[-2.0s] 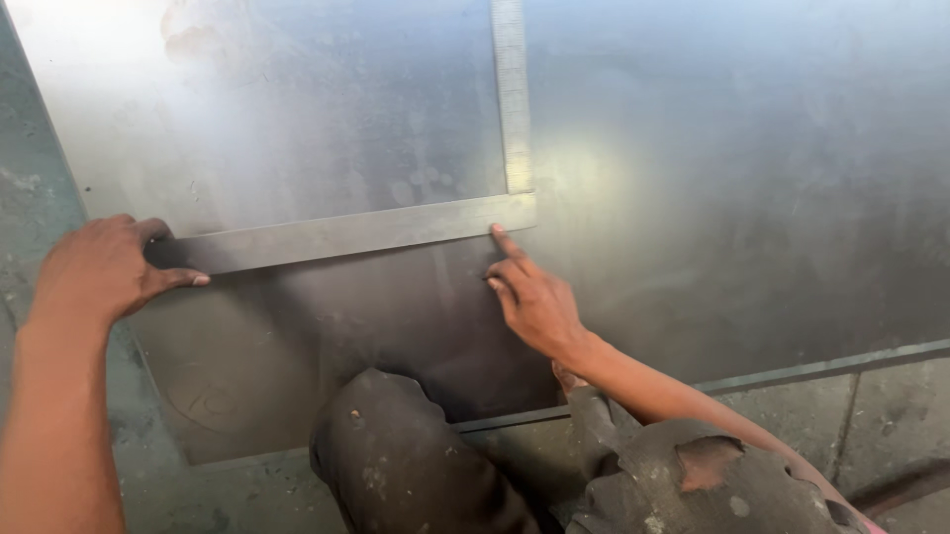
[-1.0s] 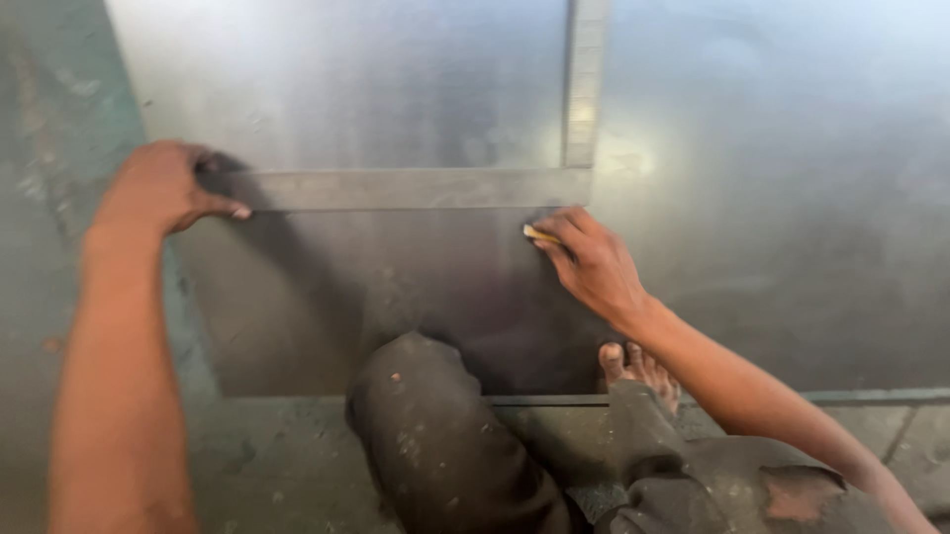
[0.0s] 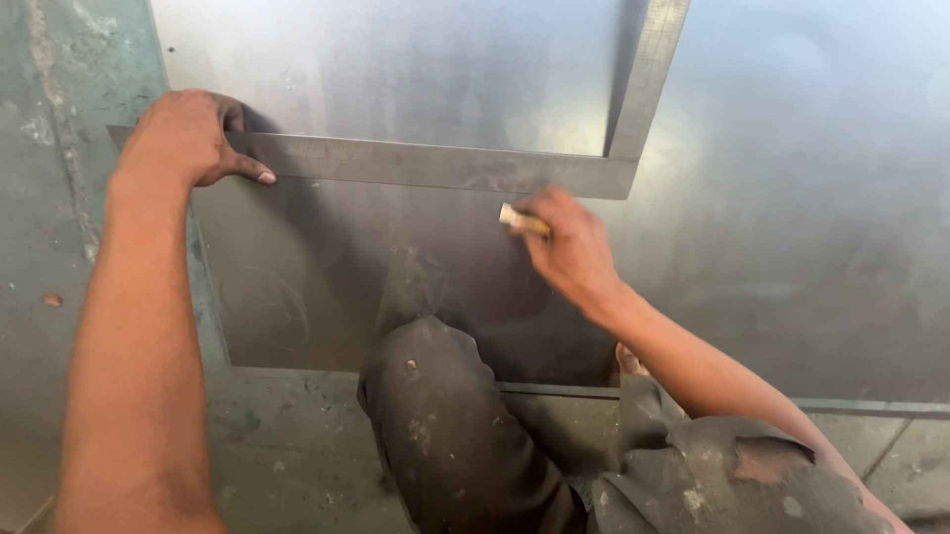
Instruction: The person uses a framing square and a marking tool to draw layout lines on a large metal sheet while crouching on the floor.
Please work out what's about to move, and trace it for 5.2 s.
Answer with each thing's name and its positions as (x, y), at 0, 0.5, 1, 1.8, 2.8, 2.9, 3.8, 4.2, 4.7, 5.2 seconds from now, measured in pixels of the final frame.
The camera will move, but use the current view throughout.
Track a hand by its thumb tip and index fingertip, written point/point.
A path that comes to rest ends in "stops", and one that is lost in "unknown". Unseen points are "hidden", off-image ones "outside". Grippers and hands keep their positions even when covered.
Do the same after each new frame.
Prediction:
small yellow marking tool: (524, 223) (513, 211) (501, 200) (499, 211) hidden hidden (485, 223) (481, 196) (493, 202) (472, 272)
right hand: (522, 229)/(520, 214) (520, 303)/(519, 296) (508, 209)/(504, 197) (513, 220)/(507, 217) (508, 306)/(502, 300) (498, 295)/(494, 291) (492, 230)/(485, 215) (488, 205)/(485, 196) (488, 207)/(487, 193) (467, 276)/(470, 267)

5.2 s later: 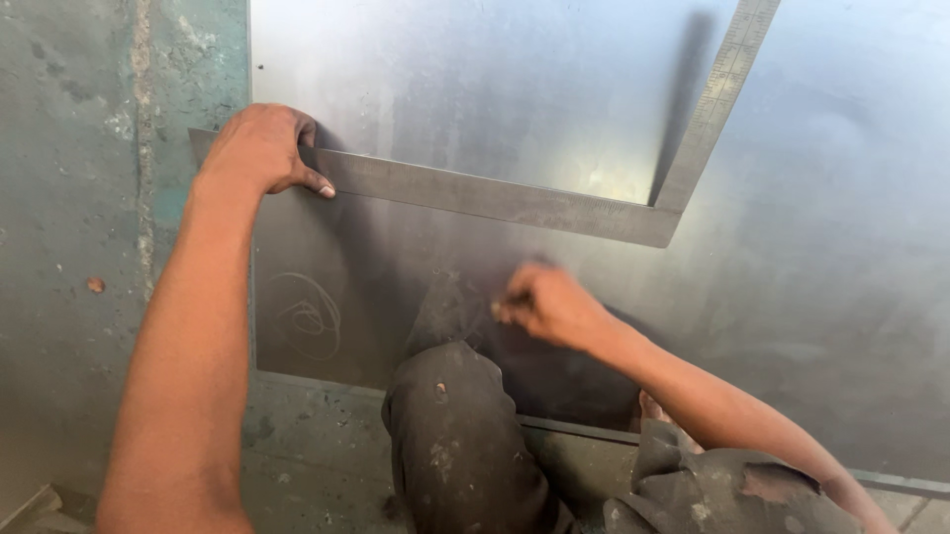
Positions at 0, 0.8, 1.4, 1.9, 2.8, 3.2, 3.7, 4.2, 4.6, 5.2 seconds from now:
steel L-shaped framing square: (496, 199) (485, 195) (482, 195) (485, 208) (502, 223) (502, 217) (415, 179) (375, 176) stops
small yellow marking tool: (508, 306) (523, 238) (521, 231) (524, 242) hidden hidden hidden hidden (454, 271) (409, 212)
left hand: (330, 202)/(300, 149) (331, 198)/(300, 144) (337, 197)/(301, 143) (336, 205)/(305, 160) (335, 221)/(311, 178) (336, 211)/(315, 165) (225, 165)/(191, 108) (222, 172)/(190, 121) (225, 172)/(191, 123) (229, 176)/(197, 124)
right hand: (502, 309)/(506, 300) (516, 243)/(517, 227) (531, 243)/(529, 234) (522, 246)/(521, 231) (613, 266)/(646, 233) (599, 267)/(606, 268) (515, 251)/(526, 246) (444, 247)/(450, 246) (451, 277)/(451, 265) (414, 217)/(412, 208)

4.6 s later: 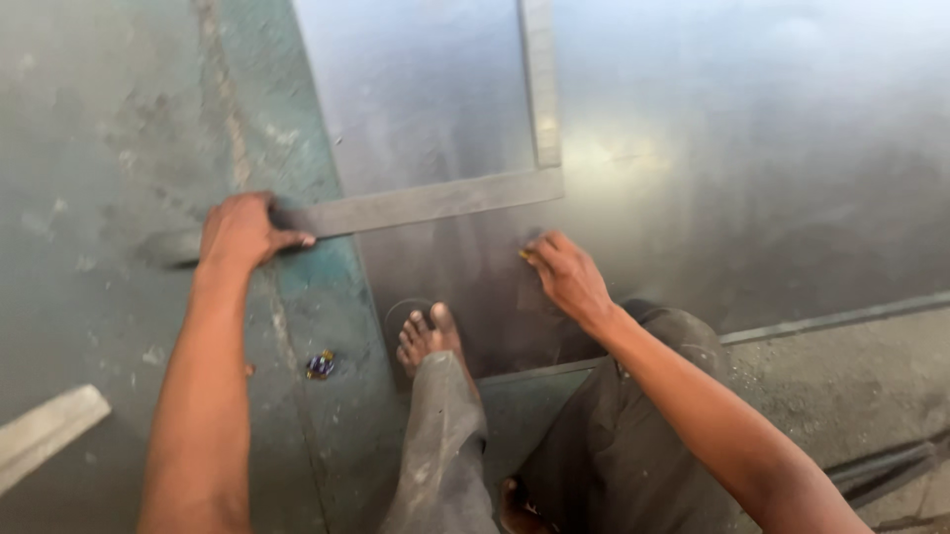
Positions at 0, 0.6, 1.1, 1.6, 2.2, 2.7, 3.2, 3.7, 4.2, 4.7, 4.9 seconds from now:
small yellow marking tool: (528, 254) (479, 219) (494, 226) (479, 219) (468, 219) (458, 219) (470, 223) (465, 252) (447, 222) stops
right hand: (528, 259)/(525, 249) (484, 221)/(480, 215) (495, 236)/(492, 225) (487, 219)/(483, 217) (508, 312)/(504, 305) (469, 224)/(467, 221) (466, 230)/(463, 220) (462, 258)/(459, 248) (457, 229)/(454, 227) (453, 227)/(448, 222) (463, 235)/(463, 233)

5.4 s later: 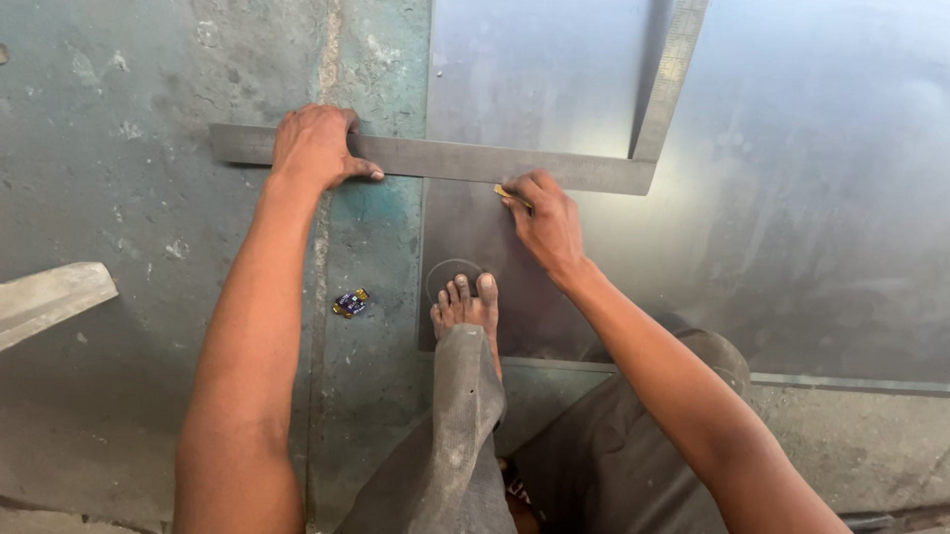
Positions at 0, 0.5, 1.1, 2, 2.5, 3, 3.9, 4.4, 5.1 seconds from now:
steel L-shaped framing square: (496, 166) (498, 163) (503, 163) (500, 166) (567, 137) (812, 187) (800, 248) (801, 258) (800, 258)
small yellow marking tool: (508, 194) (504, 190) (499, 186) (502, 254) (791, 229) (778, 342) (711, 415) (748, 394) (773, 385)
left hand: (381, 180)/(346, 136) (382, 181)/(350, 132) (381, 174)/(351, 127) (372, 179)/(339, 141) (476, 99)/(456, 54) (840, 63)/(877, 26) (848, 168)/(875, 151) (851, 173)/(874, 157) (849, 175)/(871, 156)
right hand: (507, 197)/(507, 186) (512, 270)/(514, 260) (506, 189)/(504, 185) (493, 259)/(494, 253) (782, 219)/(785, 217) (791, 321)/(784, 331) (716, 408)/(723, 413) (748, 386)/(756, 392) (771, 378)/(779, 382)

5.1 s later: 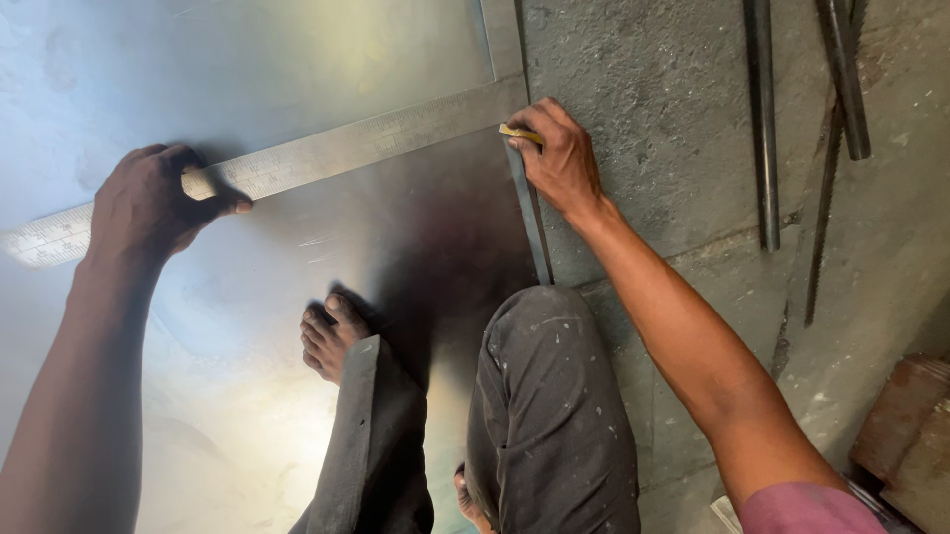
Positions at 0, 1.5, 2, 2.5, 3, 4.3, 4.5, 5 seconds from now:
steel L-shaped framing square: (353, 147) (350, 147) (349, 145) (350, 147) (349, 148) (313, 158) (319, 159) (329, 161)
small yellow marking tool: (520, 133) (510, 130) (516, 155) (506, 136) hidden hidden hidden hidden
left hand: (249, 209)/(211, 183) (249, 209)/(215, 187) (245, 209)/(216, 184) (246, 209)/(216, 184) (247, 205)/(216, 172) (39, 281)/outside (53, 283)/outside (68, 272)/outside
right hand: (512, 140)/(513, 128) (511, 135)/(511, 126) (508, 163)/(510, 150) (502, 141)/(501, 133) (517, 214)/(520, 202) (438, 173)/(449, 171) (439, 186)/(448, 184) (450, 187)/(456, 187)

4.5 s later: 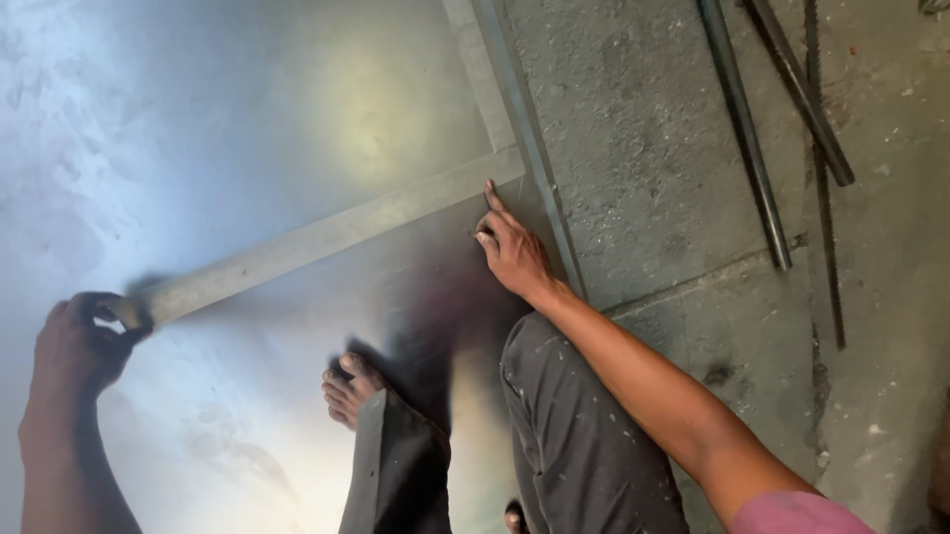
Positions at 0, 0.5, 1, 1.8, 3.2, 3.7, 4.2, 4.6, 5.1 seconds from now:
steel L-shaped framing square: (383, 215) (390, 217) (397, 207) (405, 206) (409, 212) (397, 210) stops
small yellow marking tool: hidden hidden hidden (263, 283) (284, 288) (275, 289) (266, 290) (300, 321) (263, 290)
left hand: (160, 328)/(117, 303) (172, 319)/(120, 298) (180, 298)/(143, 258) (187, 318)/(156, 287) (209, 320)/(173, 287) (214, 307)/(178, 270) (213, 315)/(175, 281) stops
right hand: (482, 232)/(489, 230) (491, 232)/(496, 232) (482, 224)/(484, 221) (269, 289)/(264, 281) (283, 295)/(278, 284) (350, 348)/(347, 345) (271, 293)/(268, 288) (298, 325)/(301, 315) (269, 294)/(267, 292)

